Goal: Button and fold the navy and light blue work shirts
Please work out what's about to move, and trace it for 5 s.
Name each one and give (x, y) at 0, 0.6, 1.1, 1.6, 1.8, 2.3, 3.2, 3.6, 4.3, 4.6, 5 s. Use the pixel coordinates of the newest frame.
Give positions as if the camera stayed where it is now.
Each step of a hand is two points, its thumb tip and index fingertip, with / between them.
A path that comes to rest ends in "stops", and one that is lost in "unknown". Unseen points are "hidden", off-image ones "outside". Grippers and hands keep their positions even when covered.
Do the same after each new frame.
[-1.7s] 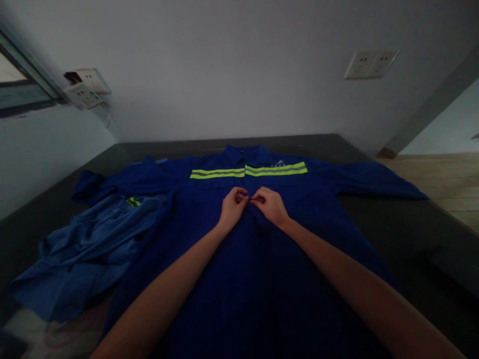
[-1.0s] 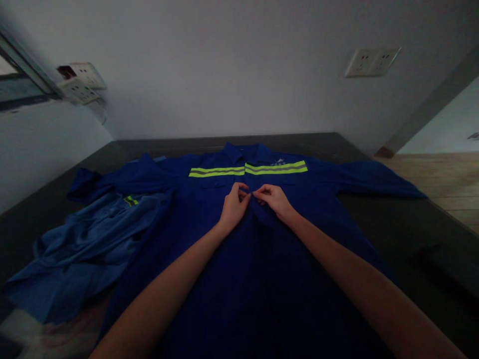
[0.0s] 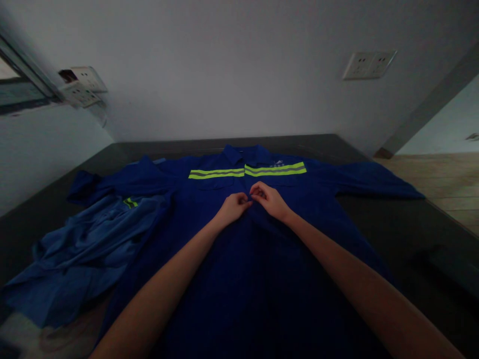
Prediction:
left hand: (252, 203)/(246, 206) (251, 201)/(250, 203) (249, 197)/(249, 204) (247, 199)/(248, 203) (248, 202)/(249, 206) (249, 202)/(249, 207) (252, 246)/(247, 243) (249, 251)/(245, 247) (258, 251)/(256, 252) stops
right hand: (253, 196)/(251, 195) (255, 197)/(253, 193) (253, 197)/(250, 197) (255, 199)/(255, 201) (256, 201)/(253, 203) (265, 199)/(261, 198) (275, 239)/(275, 235) (275, 232)/(275, 228) (284, 230)/(283, 227) (268, 236)/(266, 226) (268, 267)/(270, 247)

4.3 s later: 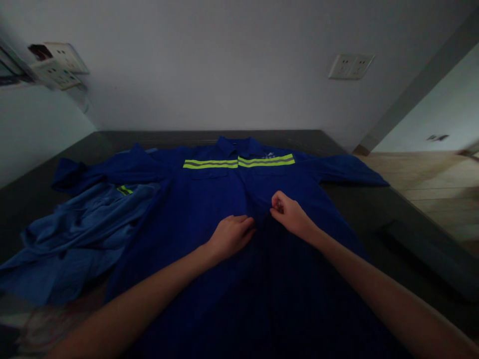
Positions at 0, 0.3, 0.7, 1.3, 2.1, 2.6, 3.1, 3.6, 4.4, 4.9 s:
right hand: (275, 211)/(274, 208) (262, 214)/(260, 205) (261, 242)/(263, 225) (266, 227)/(256, 219) (255, 229)/(256, 224) (260, 221)/(257, 218) (261, 217)/(259, 215) (256, 225)/(258, 222) (259, 226)/(252, 221) (257, 227)/(249, 222)

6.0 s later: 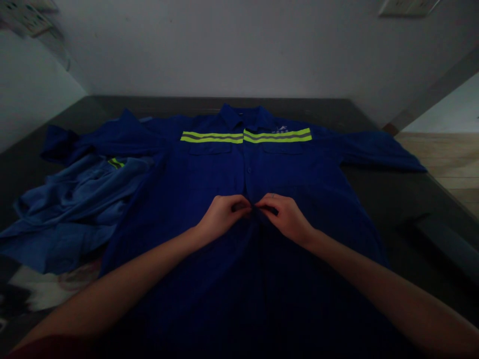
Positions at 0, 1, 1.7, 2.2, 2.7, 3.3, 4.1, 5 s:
left hand: (251, 210)/(251, 211) (249, 212)/(252, 209) (254, 206)/(245, 215) (252, 211)/(246, 218) (253, 207)/(249, 218) (253, 211)/(247, 221) (255, 214)/(249, 214) (250, 211)/(250, 212)
right hand: (260, 208)/(251, 212) (255, 211)/(251, 201) (257, 208)/(253, 199) (256, 206)/(258, 202) (257, 209)/(252, 210) (258, 209)/(257, 208) (255, 205)/(263, 201) (255, 214)/(256, 211)

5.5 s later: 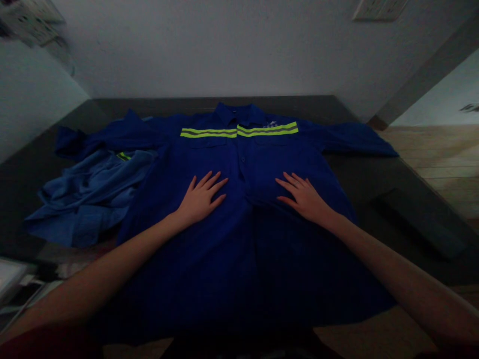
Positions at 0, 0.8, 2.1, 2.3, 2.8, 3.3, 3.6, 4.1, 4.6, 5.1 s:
navy work shirt with reflective stripes: (245, 187) (246, 177) stops
left hand: (224, 196)/(228, 180) (229, 185)/(237, 176) (243, 216)/(239, 216) (245, 217)/(243, 218) (245, 217)/(243, 221) stops
right hand: (279, 196)/(277, 179) (283, 181)/(278, 175) (273, 203)/(267, 204) (264, 205)/(260, 207) (260, 212)/(251, 210) (256, 216)/(246, 214) (258, 214)/(247, 211) (252, 220)/(248, 216) (257, 213)/(249, 216) (256, 216)/(244, 215)

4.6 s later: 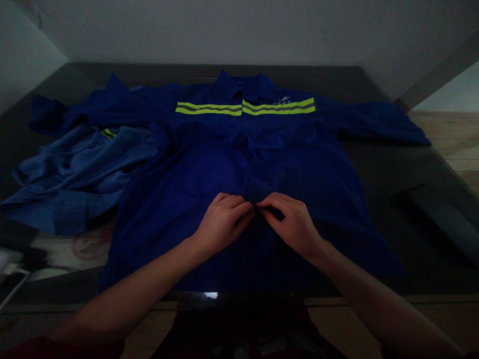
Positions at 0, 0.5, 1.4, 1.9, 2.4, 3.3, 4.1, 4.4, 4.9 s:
left hand: (252, 213)/(251, 216) (250, 212)/(247, 218) (248, 209)/(248, 212) (247, 212)/(251, 213) (245, 209)/(249, 212) (242, 218)/(249, 221) (251, 207)/(249, 221) (250, 208)/(247, 221) (249, 214)/(251, 207)
right hand: (264, 208)/(254, 210) (263, 211)/(249, 209) (257, 210)/(252, 209) (257, 211)/(253, 209) (256, 212)/(249, 209) (254, 213)/(246, 212) (253, 217)/(242, 208) (253, 216)/(241, 211) (258, 210)/(248, 209)

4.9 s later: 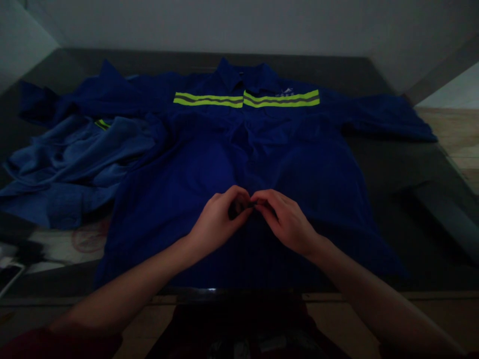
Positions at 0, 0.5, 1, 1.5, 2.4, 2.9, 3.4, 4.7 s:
left hand: (250, 209)/(252, 202) (250, 210)/(252, 201) (244, 211)/(246, 208) (249, 208)/(249, 201) (246, 210)/(252, 197) (256, 264)/(254, 255) (258, 263)/(251, 261) (256, 222)/(252, 234)
right hand: (259, 205)/(249, 205) (258, 207)/(256, 209) (257, 204)/(261, 208) (260, 205)/(261, 205) (250, 287)/(255, 261) (279, 232)/(264, 226) (270, 235)/(261, 212) (262, 220)/(264, 223)

